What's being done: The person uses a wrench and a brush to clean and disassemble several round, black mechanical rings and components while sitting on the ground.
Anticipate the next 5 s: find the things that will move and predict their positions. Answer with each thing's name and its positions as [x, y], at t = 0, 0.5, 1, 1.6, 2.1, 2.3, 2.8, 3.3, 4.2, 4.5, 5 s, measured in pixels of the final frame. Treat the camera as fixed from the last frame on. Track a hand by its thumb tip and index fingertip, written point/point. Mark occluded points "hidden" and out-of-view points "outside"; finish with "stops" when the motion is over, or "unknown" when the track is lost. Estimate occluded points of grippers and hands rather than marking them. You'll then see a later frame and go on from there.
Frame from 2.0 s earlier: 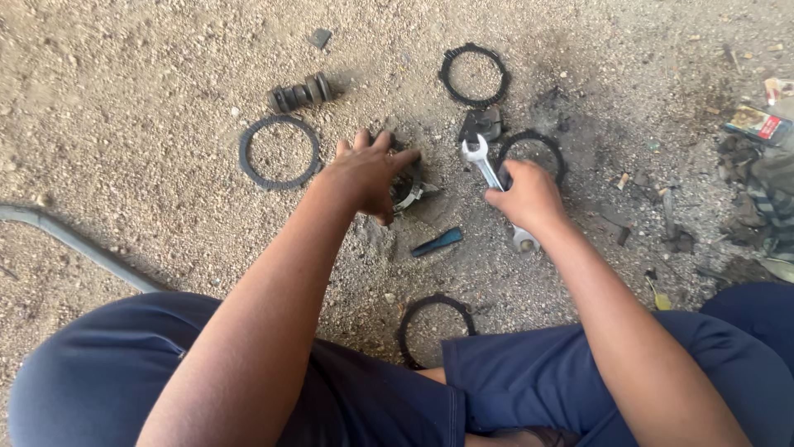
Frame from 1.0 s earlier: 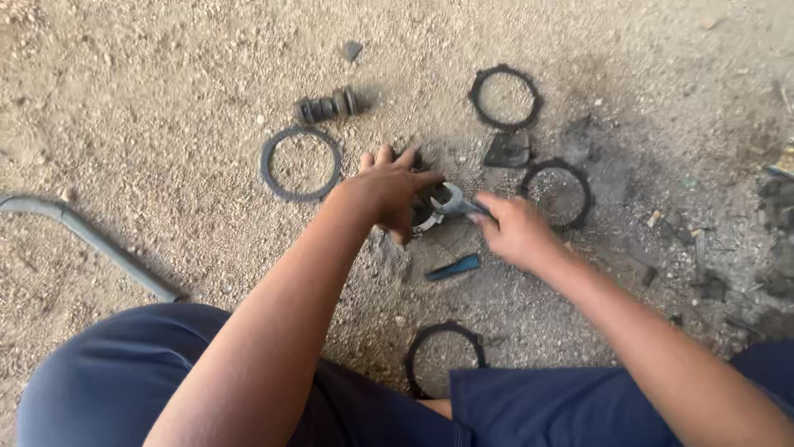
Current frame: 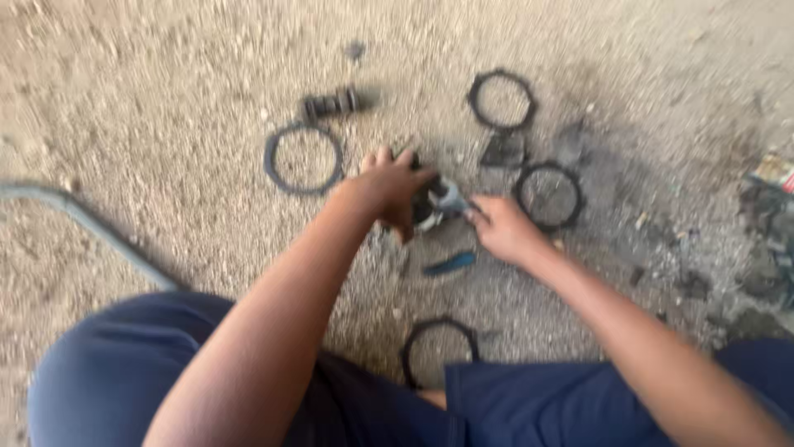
silver open-ended wrench: [481, 215] [485, 212] [494, 200] [474, 221] [471, 220] [470, 217] [492, 192] [499, 200] [493, 186] [477, 209] [479, 225]
black toothed clutch ring: [411, 197] [409, 204] [412, 197] [409, 200] [406, 209] [406, 200] [411, 200] [414, 212] [409, 202] [414, 176] [408, 202]
left hand: [407, 252]/[440, 178] [400, 248]/[437, 178] [406, 239]/[448, 159] [398, 248]/[438, 179] [397, 249]/[435, 183] [395, 245]/[434, 176] [401, 239]/[441, 159] [403, 253]/[438, 176] [403, 244]/[435, 164] [401, 235]/[443, 159] [399, 253]/[438, 179]
right hand: [471, 216]/[475, 220] [477, 210]/[481, 207] [482, 184]/[481, 173] [467, 218]/[472, 228] [469, 221]/[472, 224] [468, 218]/[469, 222] [489, 174]/[477, 181] [489, 195]/[485, 200] [490, 198]/[481, 186] [471, 213]/[480, 225] [490, 234]/[483, 236]

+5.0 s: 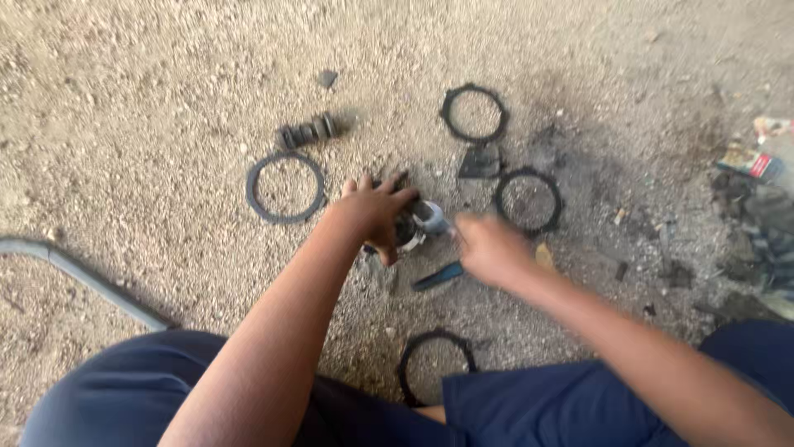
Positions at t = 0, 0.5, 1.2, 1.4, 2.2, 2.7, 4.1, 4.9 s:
silver open-ended wrench: [462, 236] [500, 187] [465, 223] [458, 238] [558, 225] stops
small blue-black scraping tool: [438, 277] [438, 277] [438, 277] [438, 277] [438, 277] [453, 228] [425, 248] [418, 238]
black toothed clutch ring: [390, 221] [397, 212] [391, 225] [393, 222] [391, 213] [390, 216] [387, 241] [392, 227]
left hand: [385, 272]/[417, 195] [387, 268]/[421, 189] [387, 270]/[417, 193] [392, 257]/[424, 181] [391, 258]/[414, 177] [385, 259]/[414, 181] [422, 277]/[386, 188] [424, 266]/[389, 184]
right hand: [473, 244]/[467, 247] [487, 209]/[483, 216] [466, 213]/[462, 221] [470, 233]/[471, 244] [463, 254]/[463, 228] [452, 232]/[455, 217] [423, 234]/[423, 223] [429, 239]/[421, 226]

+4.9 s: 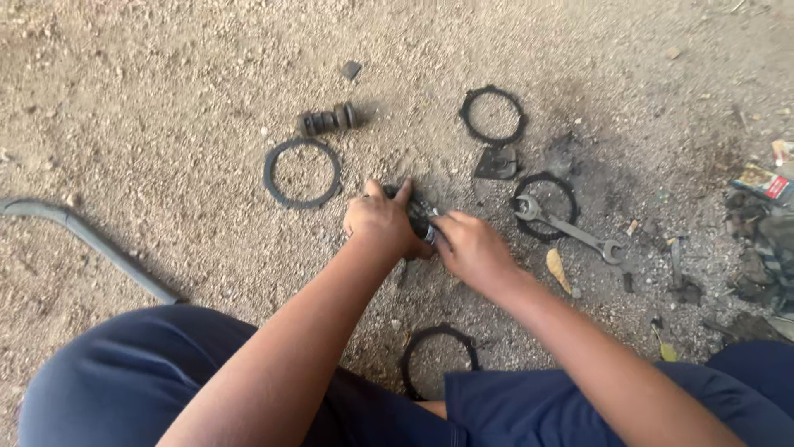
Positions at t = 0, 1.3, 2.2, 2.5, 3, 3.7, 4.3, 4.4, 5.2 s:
small blue-black scraping tool: [434, 225] [434, 222] [401, 261] [447, 224] [499, 218] [472, 213] [463, 222] [463, 207] [460, 216]
black toothed clutch ring: [403, 220] [402, 218] [358, 243] [400, 208] [427, 206] stops
left hand: [433, 260]/[403, 177] [433, 261]/[408, 173] [360, 302]/[371, 199] [394, 262]/[429, 171] [429, 255]/[440, 173] [429, 259]/[455, 180] [430, 258]/[446, 176] [433, 261]/[447, 179] [438, 258]/[449, 173]
right hand: [439, 235]/[432, 221] [435, 220]/[428, 208] [397, 265]/[387, 231] [446, 239]/[440, 224] [490, 227]/[487, 216] [463, 216]/[464, 202] [454, 219]/[457, 207] [461, 216]/[463, 209] [465, 227]/[458, 209]

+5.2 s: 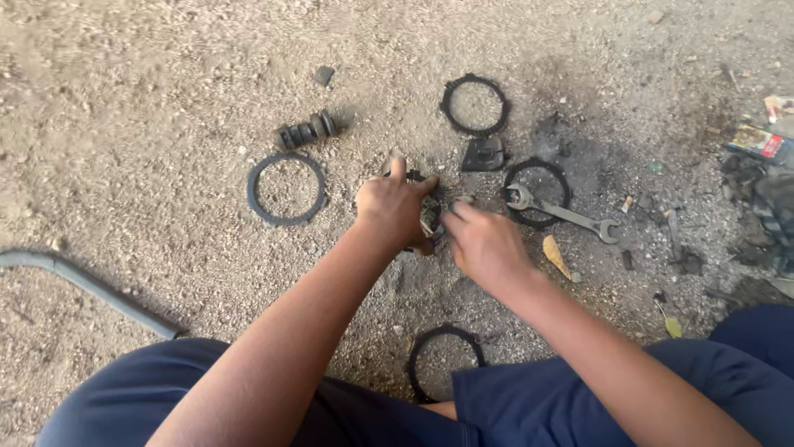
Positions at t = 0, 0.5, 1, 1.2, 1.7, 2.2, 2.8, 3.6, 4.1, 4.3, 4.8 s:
small blue-black scraping tool: [447, 217] [450, 206] [460, 227] [447, 219] [446, 201] [454, 216] [450, 212] [443, 209] [468, 208] [464, 210] [458, 230]
black toothed clutch ring: [411, 210] [413, 211] [420, 215] [406, 210] [410, 212] [413, 214] [411, 211] [406, 209] [414, 209] [413, 206] [419, 193]
left hand: [430, 262]/[432, 174] [427, 262]/[430, 173] [432, 266]/[435, 176] [429, 261]/[430, 176] [428, 264]/[427, 178] [427, 260]/[427, 175] [427, 258]/[425, 174] [420, 261]/[431, 177] [418, 262]/[438, 179] [414, 259]/[440, 178] [412, 223]/[408, 129]
right hand: [454, 226]/[445, 210] [452, 217]/[445, 202] [452, 229]/[446, 208] [445, 222]/[445, 207] [444, 217]/[449, 205] [443, 216]/[449, 196] [447, 220]/[445, 198] [443, 219]/[449, 203] [459, 208]/[465, 190] [452, 211]/[450, 197] [450, 231]/[450, 218]

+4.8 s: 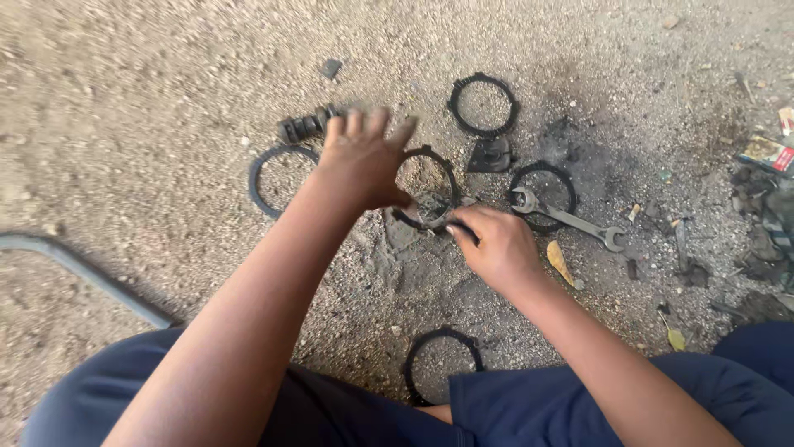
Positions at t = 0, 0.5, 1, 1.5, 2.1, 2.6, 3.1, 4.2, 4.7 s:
small blue-black scraping tool: [459, 227] [461, 241] [457, 237] [469, 218] [472, 208] [463, 213] [461, 210] [461, 224] [468, 216]
left hand: [413, 218]/[412, 122] [404, 211]/[354, 188] [435, 221]/[413, 190] [435, 221]/[417, 190] [439, 218]/[423, 189] [434, 208]/[433, 187] [436, 202]/[410, 196] [443, 216]/[428, 190] [441, 214]/[427, 193]
right hand: [451, 228]/[451, 215] [465, 256]/[457, 238] [461, 253]/[454, 237] [461, 217]/[462, 206] [455, 212]/[461, 200] [450, 212]/[450, 196] [453, 210]/[451, 195] [454, 212]/[457, 211] [456, 212]/[459, 206]

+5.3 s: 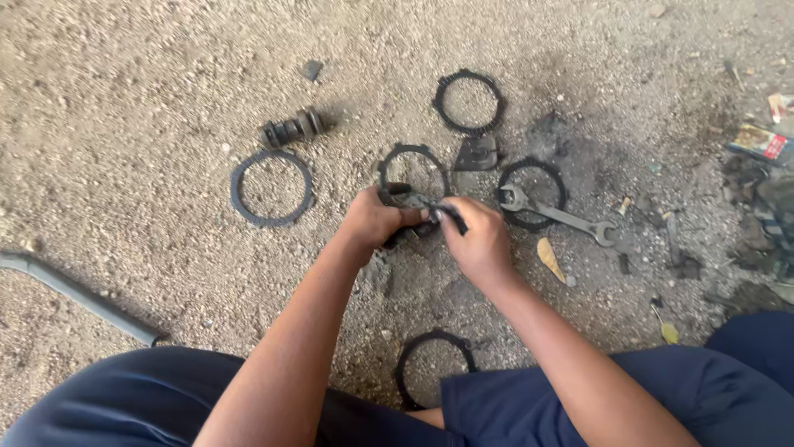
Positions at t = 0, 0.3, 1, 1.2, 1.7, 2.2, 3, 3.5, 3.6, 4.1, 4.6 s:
small blue-black scraping tool: [450, 216] [454, 215] [456, 216] [458, 213] [455, 219] [454, 217] [441, 227] [451, 215] [457, 213] [441, 222] [438, 229]
black toothed clutch ring: [413, 181] [407, 186] [403, 164] [404, 171] [419, 172] stops
left hand: [428, 218]/[415, 193] [434, 230]/[420, 192] [416, 204]/[420, 195] [416, 211]/[413, 213] [417, 211]/[404, 213] [417, 216]/[408, 221] [418, 217]/[410, 223] [418, 215]/[404, 221] [418, 214]/[399, 218] [417, 217]/[403, 227] [419, 215]/[403, 224]
right hand: [443, 212]/[443, 202] [443, 212]/[444, 202] [443, 212]/[443, 204] [445, 211]/[446, 204] [443, 213]/[444, 205] [436, 217]/[442, 215] [432, 230]/[436, 231] [437, 215]/[447, 218] [442, 211]/[452, 214] [435, 215]/[443, 218] [431, 218]/[437, 217]

